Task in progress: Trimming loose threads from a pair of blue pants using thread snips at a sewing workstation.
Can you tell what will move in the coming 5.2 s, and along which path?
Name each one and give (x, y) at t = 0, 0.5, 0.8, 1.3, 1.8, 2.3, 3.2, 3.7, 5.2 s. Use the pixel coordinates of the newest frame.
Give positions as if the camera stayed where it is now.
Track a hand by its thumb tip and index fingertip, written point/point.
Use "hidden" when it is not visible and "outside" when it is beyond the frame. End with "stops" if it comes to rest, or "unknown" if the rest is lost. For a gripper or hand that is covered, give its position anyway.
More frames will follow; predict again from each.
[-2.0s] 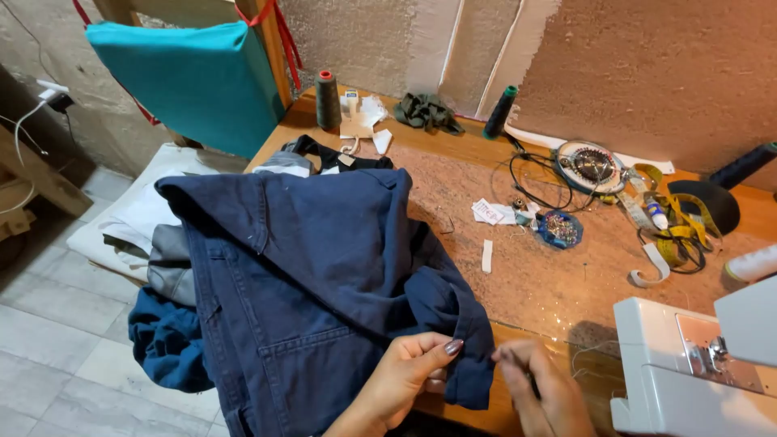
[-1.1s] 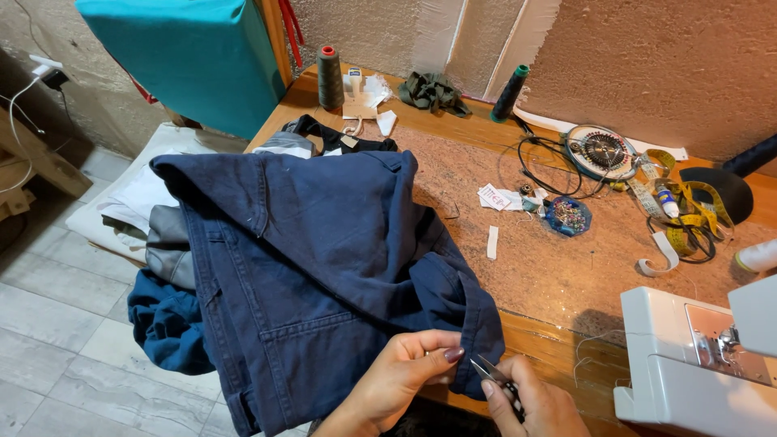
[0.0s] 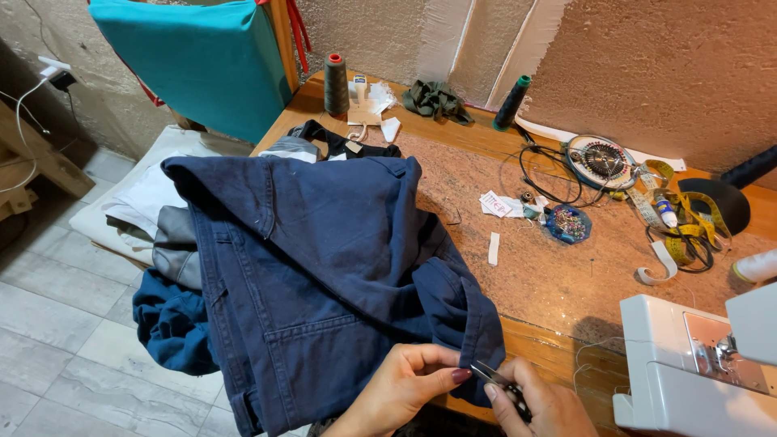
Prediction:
left hand: (468, 374)/(476, 367) (470, 376)/(477, 369) (472, 377)/(477, 371) (468, 382)/(472, 377) (469, 377)/(468, 374) (474, 383)/(467, 386) (473, 373)/(471, 380) (481, 395)/(472, 409) (484, 375)/(460, 386)
right hand: (489, 390)/(501, 387) (488, 386)/(496, 384) (483, 384)/(489, 389) (480, 383)/(488, 387) (481, 380)/(490, 379) (486, 381)/(492, 383) (486, 382)/(485, 381) (489, 377)/(490, 378) (492, 381)/(500, 374)

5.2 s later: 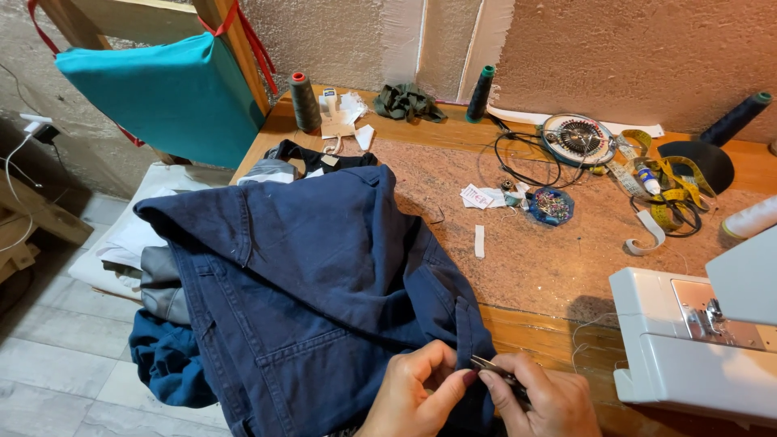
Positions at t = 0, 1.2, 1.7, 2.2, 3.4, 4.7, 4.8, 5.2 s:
black thread snips: (503, 376) (510, 381) (511, 381) (508, 381) (504, 372) (517, 381) (521, 385) (536, 392)
left hand: (475, 372)/(453, 385) (477, 381)/(450, 395) (482, 388)/(473, 400) (477, 382)/(464, 397) (471, 372)/(457, 375) (479, 377)/(476, 383) (482, 379)/(468, 394) (499, 389)/(485, 400)
right hand: (486, 375)/(493, 367) (489, 380)/(494, 374) (492, 379)/(490, 384) (489, 383)/(492, 376) (487, 372)/(486, 375) (498, 380)/(495, 383) (502, 381)/(501, 388) (522, 383)/(519, 399)

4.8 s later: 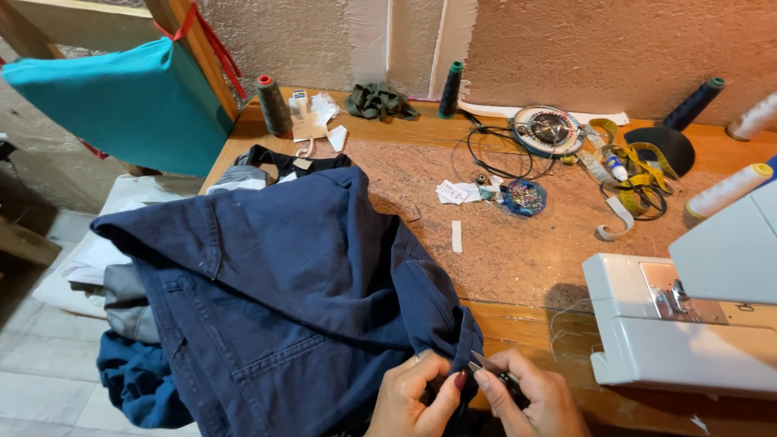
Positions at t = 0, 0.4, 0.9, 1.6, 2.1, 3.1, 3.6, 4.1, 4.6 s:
black thread snips: (499, 376) (515, 381) (511, 379) (510, 390) (512, 384) (537, 365) (514, 362) (505, 338) (475, 280)
left hand: (460, 374)/(447, 390) (477, 382)/(464, 394) (477, 383)/(468, 400) (474, 377)/(465, 398) (475, 378)/(466, 397) (488, 401)/(478, 411) (414, 383)/(402, 395) (397, 379)/(377, 360) (431, 381)/(430, 377)
right hand: (481, 374)/(481, 380) (501, 374)/(499, 390) (492, 377)/(495, 389) (495, 393)/(512, 395) (497, 385)/(508, 387) (515, 360)/(515, 359) (495, 368)/(494, 358) (485, 343)/(486, 328) (452, 280)/(442, 274)

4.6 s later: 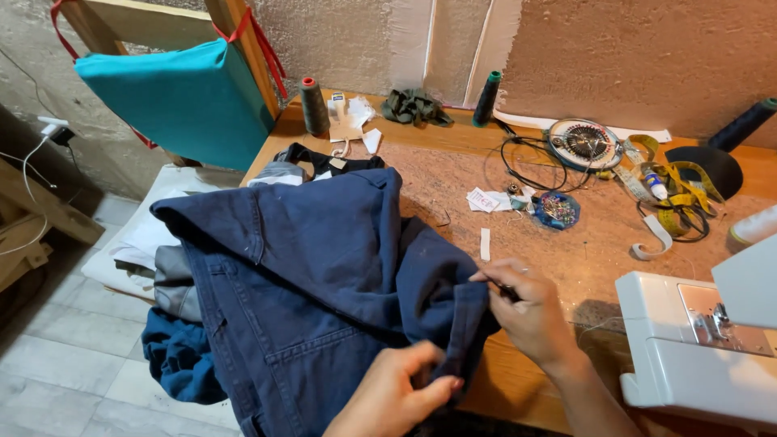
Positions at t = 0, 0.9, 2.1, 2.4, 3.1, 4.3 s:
black thread snips: (504, 289) (516, 327) (508, 385) (508, 387) (514, 382) (504, 390)
left hand: (455, 384)/(454, 381) (489, 364)/(479, 388) (471, 358)/(484, 370) (472, 358)/(484, 371) (483, 374)/(489, 376) (474, 375)/(474, 375)
right hand: (481, 287)/(471, 281) (481, 326)/(499, 333) (498, 387)/(505, 400) (499, 392)/(505, 401) (499, 380)/(502, 392) (492, 391)/(497, 396)

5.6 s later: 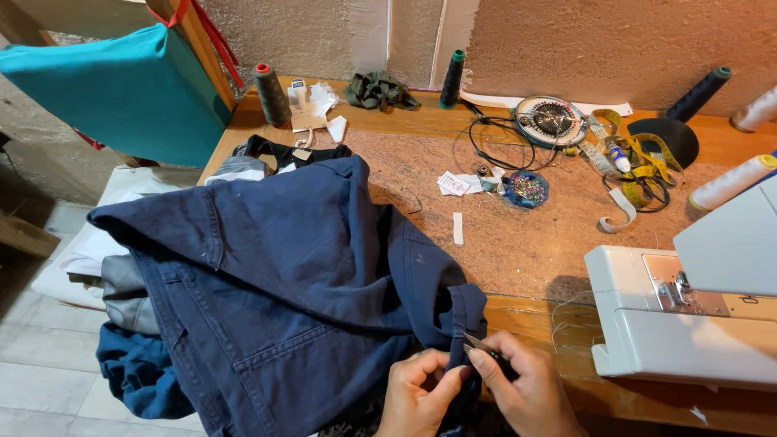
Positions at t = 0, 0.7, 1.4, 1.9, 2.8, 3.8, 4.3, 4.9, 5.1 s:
black thread snips: (492, 356) (501, 340) (473, 339) (464, 339) (475, 338) (480, 384) (479, 384) (481, 387) (491, 385)
left hand: (468, 367)/(465, 374) (453, 361)/(448, 372) (440, 371)/(420, 333) (411, 349)/(413, 336) (430, 358)/(426, 370) (453, 361)/(452, 373) (451, 363)/(450, 375) (447, 365)/(445, 378) (453, 367)/(445, 379)
right hand: (476, 354)/(476, 364) (483, 350)/(490, 353) (443, 349)/(445, 335) (443, 344)/(455, 356) (458, 344)/(469, 353) (481, 367)/(474, 396) (479, 365)/(474, 397) (479, 369)/(471, 404) (495, 369)/(476, 405)

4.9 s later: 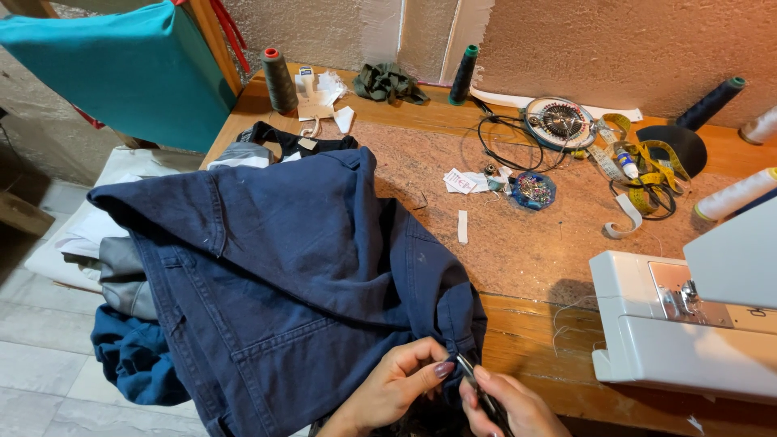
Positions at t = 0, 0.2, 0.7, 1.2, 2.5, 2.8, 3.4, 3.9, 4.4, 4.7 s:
black thread snips: (481, 387) (491, 386) (480, 338) (493, 351) (486, 351) (485, 353) (494, 341) (495, 343) (494, 337) (495, 328)
left hand: (449, 364)/(447, 377) (454, 366)/(446, 378) (452, 350)/(427, 357) (446, 368)/(441, 341) (459, 351)/(465, 342) (464, 349)/(461, 354) (466, 356)/(463, 365) (464, 357)/(460, 369) (465, 364)/(457, 375) (464, 365)/(458, 374)
right hand: (479, 369)/(469, 404) (496, 370)/(475, 404) (462, 338)/(461, 335) (490, 359)/(481, 344) (478, 358)/(484, 356) (474, 357)/(481, 357) (483, 341)/(485, 340) (477, 347)/(483, 359) (476, 337)/(476, 348) (475, 327)/(476, 338)

